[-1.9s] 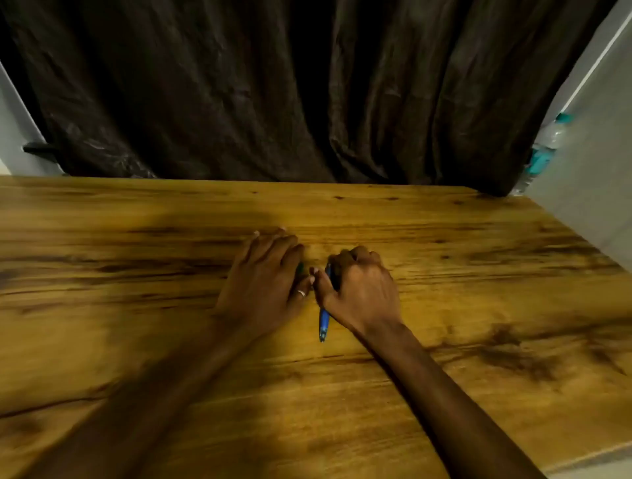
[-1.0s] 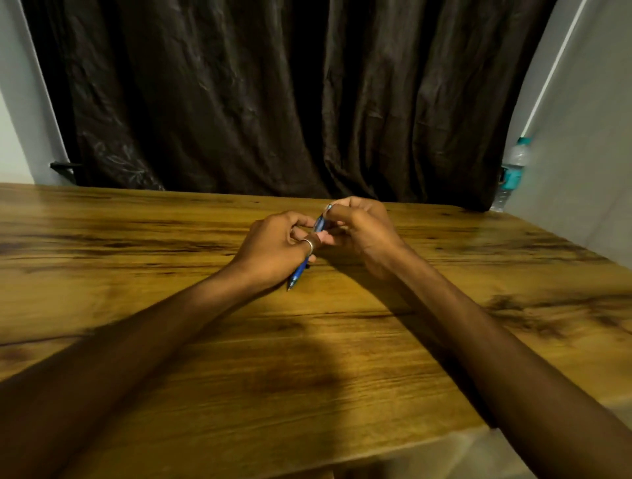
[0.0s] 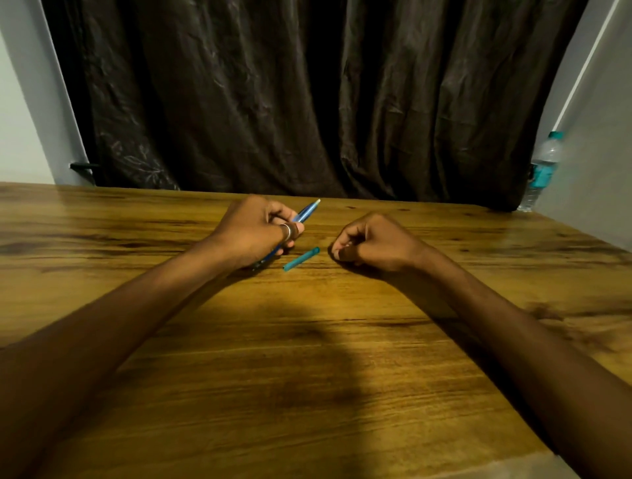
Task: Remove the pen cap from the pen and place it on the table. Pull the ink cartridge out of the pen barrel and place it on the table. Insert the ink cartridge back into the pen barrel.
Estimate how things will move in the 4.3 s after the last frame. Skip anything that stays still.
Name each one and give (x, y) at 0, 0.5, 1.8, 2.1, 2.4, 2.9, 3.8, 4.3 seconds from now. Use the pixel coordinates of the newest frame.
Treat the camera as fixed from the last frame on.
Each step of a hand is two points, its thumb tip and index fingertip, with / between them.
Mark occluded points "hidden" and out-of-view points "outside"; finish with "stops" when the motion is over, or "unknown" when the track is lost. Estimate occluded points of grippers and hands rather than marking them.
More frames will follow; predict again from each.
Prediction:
blue mechanical pen: (286, 234) (291, 240) (281, 233) (281, 234) (283, 236) (278, 235) (269, 220) (260, 215)
teal refill tube: (301, 260) (301, 260) (301, 260) (301, 260) (301, 260) (302, 258) (298, 225) (288, 222)
tiny white eraser plug: (318, 201) (325, 207) hidden (348, 269) stops
small teal tube cap: (316, 251) (316, 251) (316, 251) (316, 251) (316, 251) (317, 249) (315, 217) (334, 200)
left hand: (301, 226)/(305, 221) (306, 232)/(309, 224) (300, 224)/(304, 219) (301, 226)/(304, 221) (303, 229)/(305, 223) (316, 247)/(299, 243) (300, 220)/(299, 222) (291, 216)/(289, 215)
right hand: (339, 255)/(336, 259) (347, 218)/(343, 217) (347, 251)/(348, 253) (349, 264)/(347, 265) (354, 254)/(352, 259) (348, 218)/(345, 221) (322, 219)/(316, 211) (337, 202)/(335, 190)

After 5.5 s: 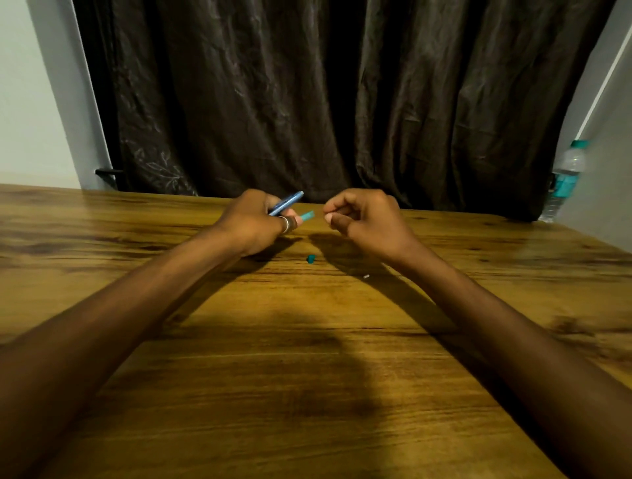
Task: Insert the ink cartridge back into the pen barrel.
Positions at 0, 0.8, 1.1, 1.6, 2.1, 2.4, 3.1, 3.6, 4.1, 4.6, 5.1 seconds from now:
blue mechanical pen: (270, 214) (259, 192) (259, 194) (283, 221) (282, 242) (282, 249) (275, 230) (280, 238) stops
teal refill tube: (298, 220) (298, 203) (297, 207) (309, 226) (309, 257) (304, 269) stops
thin refill lead: hidden hidden hidden hidden (350, 208) (346, 211) (347, 207) (336, 198) (335, 201) (334, 201) (327, 208)
left hand: (300, 216)/(297, 217) (300, 188)/(293, 189) (299, 196)/(293, 196) (312, 230)/(310, 230) (309, 262)/(304, 257) (310, 266)/(301, 265) (300, 212)/(314, 211) (309, 222)/(322, 208) (315, 227)/(326, 212) stops
right hand: (329, 217)/(324, 212) (315, 230)/(309, 220) (321, 228)/(317, 217) (334, 212)/(337, 201) (366, 202)/(369, 192) (360, 203)/(365, 192) (363, 199)/(367, 189) (355, 189)/(362, 175) (351, 194)/(357, 179) (351, 195)/(356, 179) (337, 203)/(340, 190)

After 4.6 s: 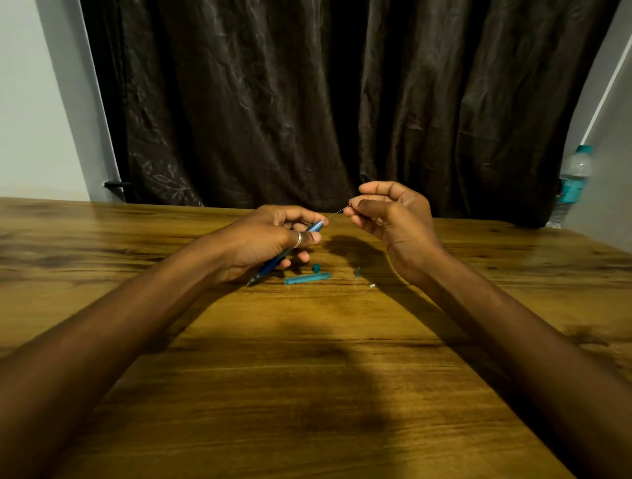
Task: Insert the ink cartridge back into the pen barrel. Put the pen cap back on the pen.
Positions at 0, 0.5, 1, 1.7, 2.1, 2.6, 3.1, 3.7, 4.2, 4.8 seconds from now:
blue mechanical pen: (286, 253) (287, 253) (288, 254) (272, 243) (262, 243) (282, 259) (278, 254) (271, 236) stops
teal refill tube: (308, 278) (308, 278) (308, 278) (308, 278) (308, 278) (307, 279) (311, 268) (313, 237) stops
small teal tube cap: (316, 269) (316, 269) (316, 269) (316, 269) (313, 268) (338, 235) (334, 233) (332, 227) (330, 235) (331, 235)
left hand: (319, 237)/(330, 222) (321, 239)/(331, 223) (321, 241)/(324, 222) (303, 239)/(303, 238) (293, 255)/(293, 250) (311, 271)/(315, 270) (312, 267)/(313, 264) (312, 241)/(312, 238) stops
right hand: (356, 205)/(361, 189) (342, 212)/(345, 200) (331, 225)/(321, 217) (325, 248)/(315, 242) (315, 264)/(303, 265) (342, 230)/(336, 226) (343, 231)/(337, 222) (340, 227)/(343, 215) (335, 233)/(338, 219) (332, 234)/(338, 220)

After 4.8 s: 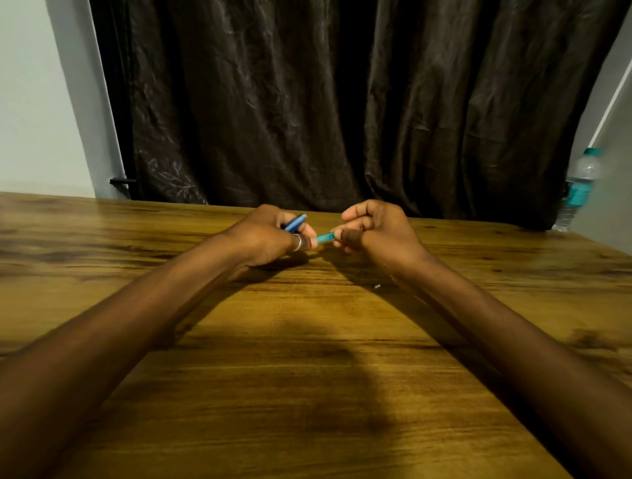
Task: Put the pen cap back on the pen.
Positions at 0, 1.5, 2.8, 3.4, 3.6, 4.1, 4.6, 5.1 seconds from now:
blue mechanical pen: (276, 236) (287, 237) (307, 252) (306, 254) (306, 254) (304, 253) (294, 255) (303, 252)
teal refill tube: (318, 240) (311, 272) stops
small translucent pen cap: hidden (361, 273) (361, 273) (361, 273) (361, 273) (359, 273) (357, 273) (354, 231)
tiny white eraser plug: (377, 286) (377, 286) (348, 233) (348, 237) (347, 236) (346, 237) (334, 242) (342, 234)
small teal tube cap: (336, 235) (332, 268) stops
left hand: (316, 243)/(318, 238) (316, 218)/(326, 231) (335, 240)/(342, 233) (335, 243)/(342, 238) (335, 241)/(342, 239) (333, 242)/(339, 240) (319, 249)/(326, 246) (327, 239)/(334, 237)
right hand: (337, 234)/(343, 219) (382, 280)/(374, 274) (356, 235)/(351, 219) (355, 239)/(351, 221) (352, 240)/(350, 221) (351, 237)/(351, 220) (359, 276)/(353, 267) (358, 235)/(355, 227)

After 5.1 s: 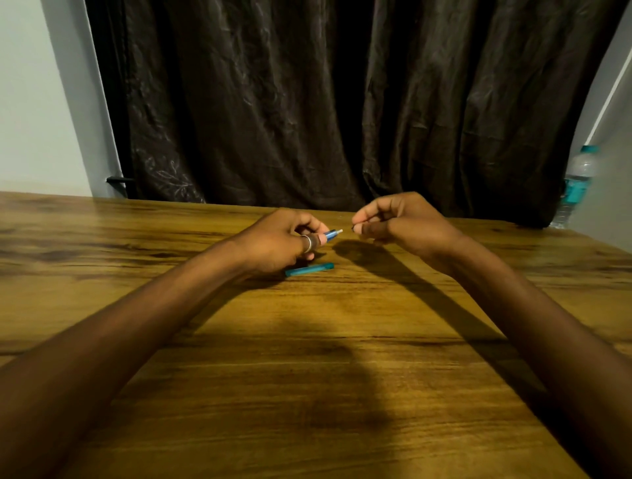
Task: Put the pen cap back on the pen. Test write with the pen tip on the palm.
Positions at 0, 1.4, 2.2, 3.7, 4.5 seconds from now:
blue mechanical pen: (301, 249) (312, 241) (367, 220) (367, 229) (368, 230)
small translucent pen cap: (353, 228) (347, 211) (387, 170) (383, 183) (383, 183)
left hand: (326, 236)/(332, 234) (333, 225)/(340, 226) (332, 201)/(364, 255) (335, 206)/(371, 265) (339, 207)/(371, 265)
right hand: (357, 232)/(353, 224) (349, 208)/(344, 208) (384, 166)/(373, 183) (379, 178)/(369, 188) (379, 177)/(368, 188)

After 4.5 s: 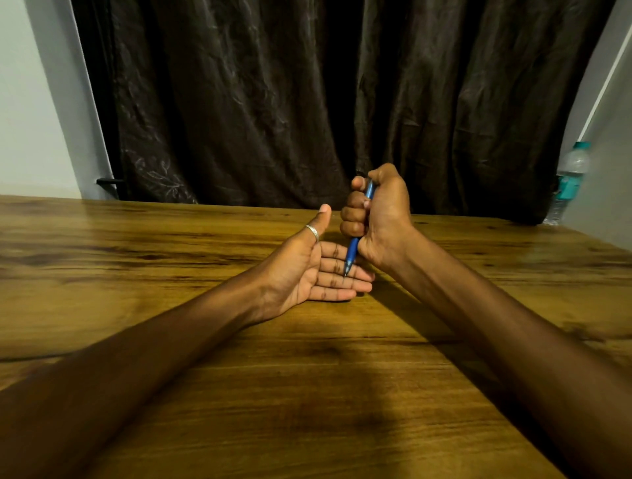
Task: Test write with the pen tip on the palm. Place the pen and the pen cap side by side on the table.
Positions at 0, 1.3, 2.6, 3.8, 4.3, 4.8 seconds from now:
blue mechanical pen: (358, 229) (367, 226) (330, 214) (348, 276) (342, 278) (346, 282)
small translucent pen cap: (372, 182) hidden (345, 170) (338, 249) (332, 252) hidden
left hand: (327, 207)/(362, 265) (349, 300)/(368, 257) (328, 227)/(333, 230) (316, 264)/(312, 261) (322, 276)/(323, 265) (317, 255)/(315, 256)
right hand: (369, 176)/(357, 187) (375, 177)/(364, 183) (339, 184)/(331, 195) (337, 261)/(341, 261) (334, 264)/(339, 269) (331, 241)/(350, 256)

